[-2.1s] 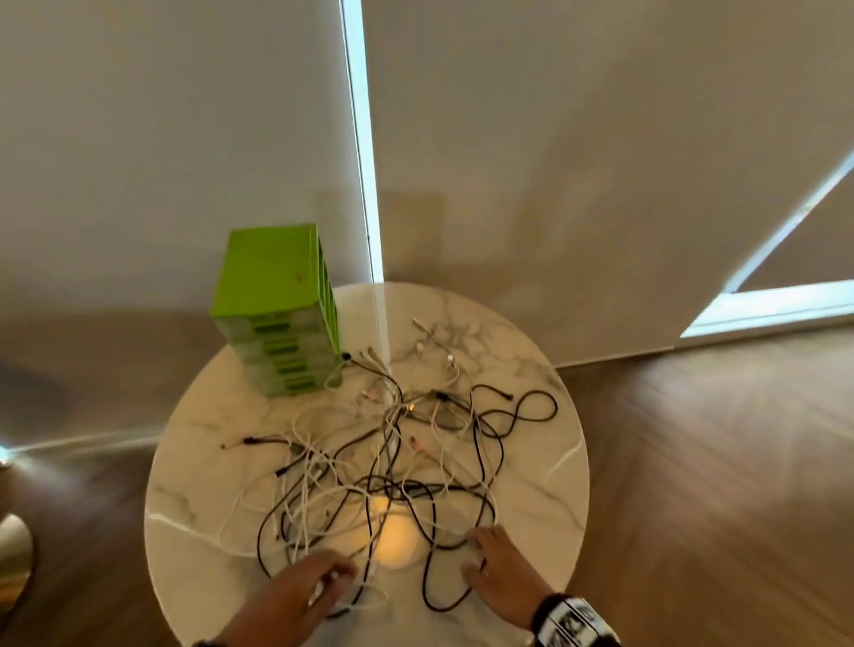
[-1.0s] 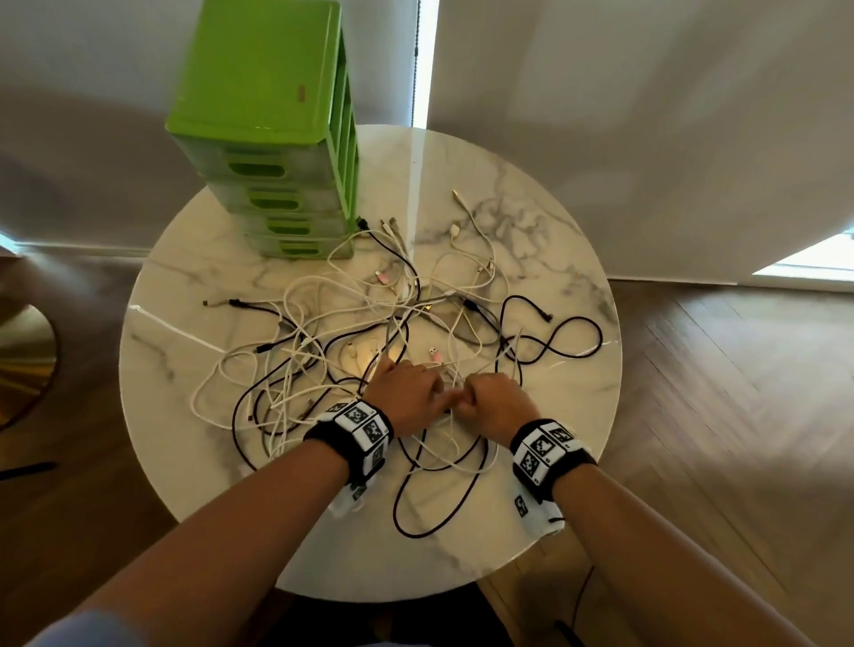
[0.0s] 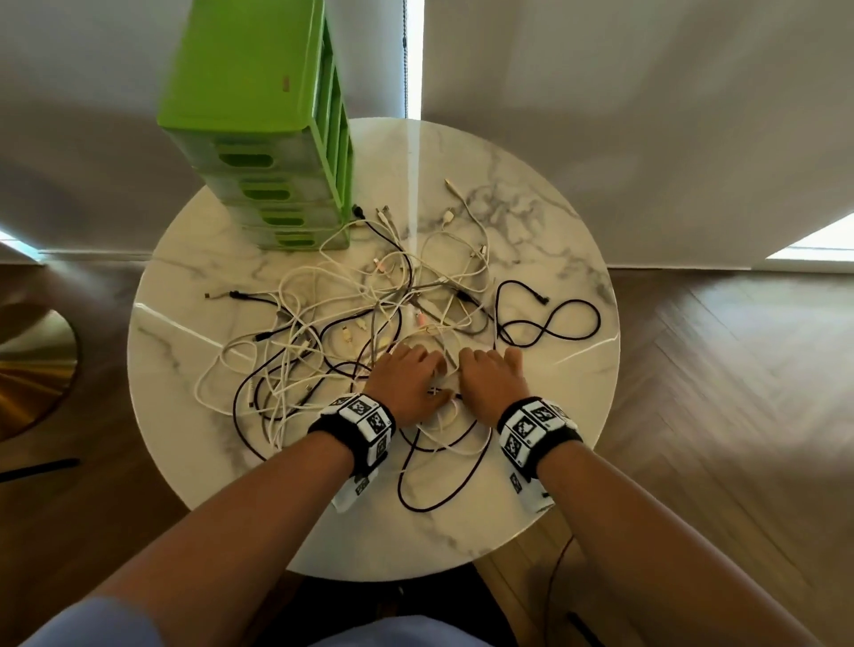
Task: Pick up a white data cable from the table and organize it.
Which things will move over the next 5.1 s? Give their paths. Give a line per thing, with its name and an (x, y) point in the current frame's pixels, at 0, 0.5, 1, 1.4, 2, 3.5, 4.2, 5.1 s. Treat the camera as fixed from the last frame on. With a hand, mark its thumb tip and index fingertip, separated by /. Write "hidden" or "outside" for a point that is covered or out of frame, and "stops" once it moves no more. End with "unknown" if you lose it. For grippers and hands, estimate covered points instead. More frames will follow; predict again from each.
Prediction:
white cable with pink plug: (447, 358) (535, 295) (412, 350) (369, 309) (348, 338) (258, 263) (389, 268) (605, 417)
left hand: (450, 389)/(441, 368) (442, 359)/(435, 343) (382, 297)/(406, 327) (294, 266)/(290, 319) (309, 260)/(326, 292) (114, 193)/(133, 220) (343, 231)/(358, 269) (574, 351)/(573, 391)
right hand: (465, 375)/(466, 365) (546, 305)/(545, 313) (434, 367)/(437, 395) (441, 343)/(449, 367) (374, 372)/(394, 393) (373, 315)/(382, 332) (446, 356)/(449, 365) (614, 452)/(589, 469)

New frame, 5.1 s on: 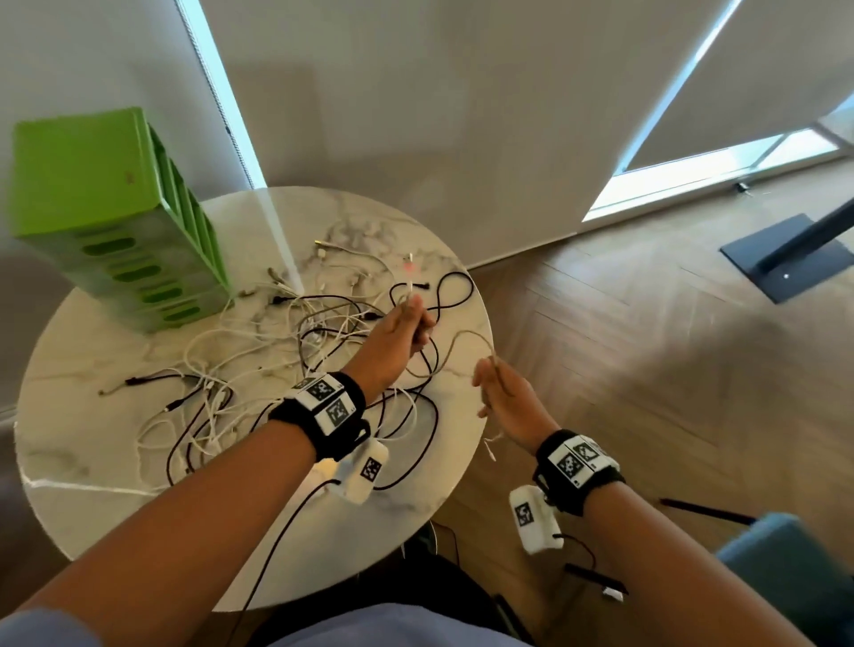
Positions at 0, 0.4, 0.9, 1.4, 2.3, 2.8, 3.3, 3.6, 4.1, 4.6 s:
white cable with pink plug: (460, 335) (416, 384) (406, 346) (357, 337) (359, 369) (363, 397) (378, 408) (365, 423) (376, 430) (354, 405)
grey data cable: hidden hidden hidden hidden (328, 314) (347, 344) (346, 348) (364, 352) (385, 307) (330, 318)
left hand: (419, 295)/(433, 325) (394, 295)/(414, 321) (312, 263)/(338, 260) (301, 239)/(321, 262) (279, 300)/(302, 317) (263, 312)/(287, 326) (316, 340)/(304, 342) (297, 349)/(285, 354) (323, 324)/(304, 354) (275, 295)/(323, 306)
right hand: (483, 362)/(474, 383) (424, 422)/(425, 357) (486, 379)/(486, 393) (380, 342)/(375, 358) (347, 311)/(351, 301) (336, 351)/(347, 347) (334, 347)/(352, 361) (370, 365)/(376, 364) (404, 274)/(409, 285) (354, 323)/(341, 313)

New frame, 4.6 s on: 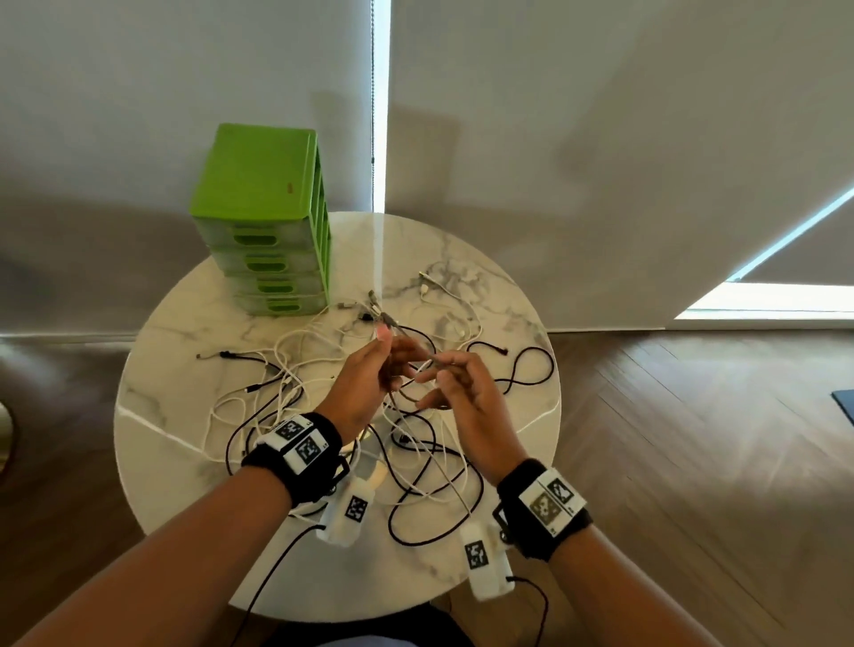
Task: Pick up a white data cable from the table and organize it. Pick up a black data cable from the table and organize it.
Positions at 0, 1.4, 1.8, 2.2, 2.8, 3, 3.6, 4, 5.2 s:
white cable with pink plug: (420, 454) (360, 509) (278, 477) (302, 504) (213, 395) (254, 464) (439, 472) (434, 493) (431, 450)
grey data cable: (424, 363) (328, 373) (315, 361) (327, 369) (316, 324) (322, 367) (522, 454) (511, 455) (436, 409)
left hand: (382, 326)/(420, 348) (309, 294)/(325, 332) (194, 226)/(219, 275) (325, 325)/(333, 358) (198, 225)/(220, 244) (304, 296)/(313, 317) (532, 363)/(522, 384) (507, 343)/(508, 384) (461, 290)/(452, 338)
right hand: (446, 375)/(437, 362) (330, 378)/(337, 416) (386, 397)/(394, 428) (321, 364)/(314, 376) (386, 399)/(390, 423) (388, 378)/(386, 384) (530, 416)/(515, 411) (538, 485)/(538, 456) (416, 433)/(418, 455)

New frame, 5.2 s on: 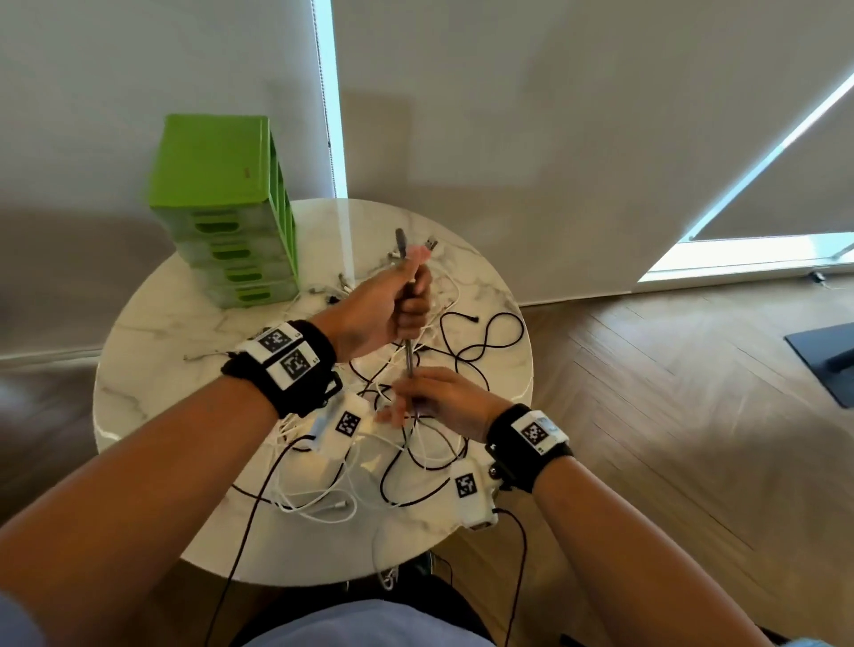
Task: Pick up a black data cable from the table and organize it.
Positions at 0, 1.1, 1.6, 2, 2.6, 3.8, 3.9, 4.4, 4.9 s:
white cable with pink plug: (407, 400) (430, 384) (456, 394) (436, 366) (374, 410) (339, 475) (350, 472) (346, 436) (328, 458)
grey data cable: (408, 363) (451, 390) (466, 391) (441, 371) (386, 396) (352, 485) (357, 488) (359, 446) (316, 461)
black data cable: hidden (452, 363) (488, 311) (423, 341) (395, 349) (362, 327) (358, 338) (345, 342) (328, 296)
left hand: (420, 247)/(415, 293) (421, 300)/(436, 323) (418, 300)/(433, 320) (404, 298)/(431, 314) (312, 258)/(315, 290) (327, 294)/(346, 332) (334, 304)/(356, 333) (272, 260)/(281, 277) (311, 271)/(315, 287)
right hand: (393, 389)/(396, 409) (469, 362)/(476, 360) (499, 298)/(495, 308) (441, 343)/(439, 353) (436, 351)/(451, 376) (380, 309)/(391, 333) (359, 317)/(367, 340) (372, 385)/(387, 410) (365, 310)/(364, 333)

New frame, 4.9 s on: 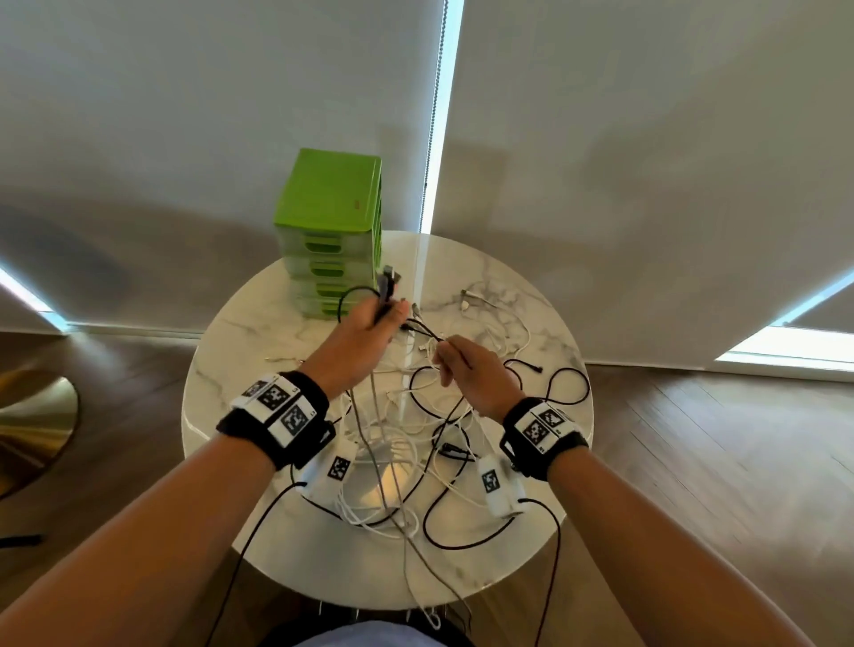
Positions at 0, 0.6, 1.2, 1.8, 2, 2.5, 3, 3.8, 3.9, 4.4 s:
white cable with pink plug: (390, 480) (355, 504) (101, 481) (3, 486) (2, 545) (36, 578) outside (32, 534) (36, 540) (185, 483)
grey data cable: (378, 480) (374, 483) (79, 458) (53, 518) (21, 530) (8, 560) (2, 561) (15, 452) (13, 444) (191, 477)
black data cable: (407, 324) (393, 356) (130, 388) (37, 472) (20, 482) (36, 506) (44, 497) (32, 444) (29, 439) (204, 465)
left hand: (406, 302)/(404, 316) (381, 318)/(387, 336) (9, 311)/(27, 349) outside/(13, 412) outside outside/(10, 444) outside (51, 423)/(55, 439) (14, 416)/outside (204, 408)/(225, 396)
right hand: (442, 344)/(438, 366) (438, 338)/(428, 342) (196, 377)/(190, 384) (60, 453)/(54, 425) (73, 431)/(71, 440) (33, 507)/(12, 454) (162, 505)/(150, 462) (45, 388)/(33, 421) (72, 385)/(71, 410) (214, 411)/(208, 401)

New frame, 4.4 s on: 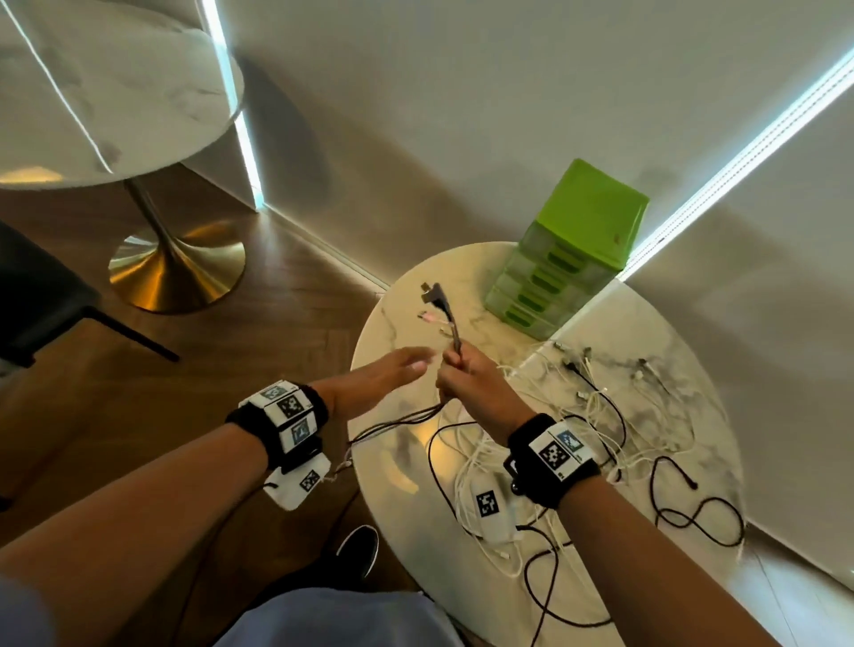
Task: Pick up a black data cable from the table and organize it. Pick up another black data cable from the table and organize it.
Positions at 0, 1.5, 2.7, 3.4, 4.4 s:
white cable with pink plug: (394, 423) (548, 375) (558, 356) (555, 353) (571, 358)
grey data cable: (400, 420) (561, 368) (568, 339) (567, 341) (585, 353)
black data cable: (414, 416) (565, 364) (555, 341) (561, 341) (579, 354)
black data cable: (619, 427) (573, 424) (573, 409) (580, 383) (591, 384)
left hand: (430, 365)/(439, 360) (572, 375)/(570, 391) (571, 330)/(574, 370) (576, 336)/(572, 389) (594, 353)/(585, 386)
right hand: (439, 374)/(442, 364) (604, 399)/(601, 397) (564, 432)/(572, 447) (584, 393)/(571, 408) (601, 376)/(591, 395)

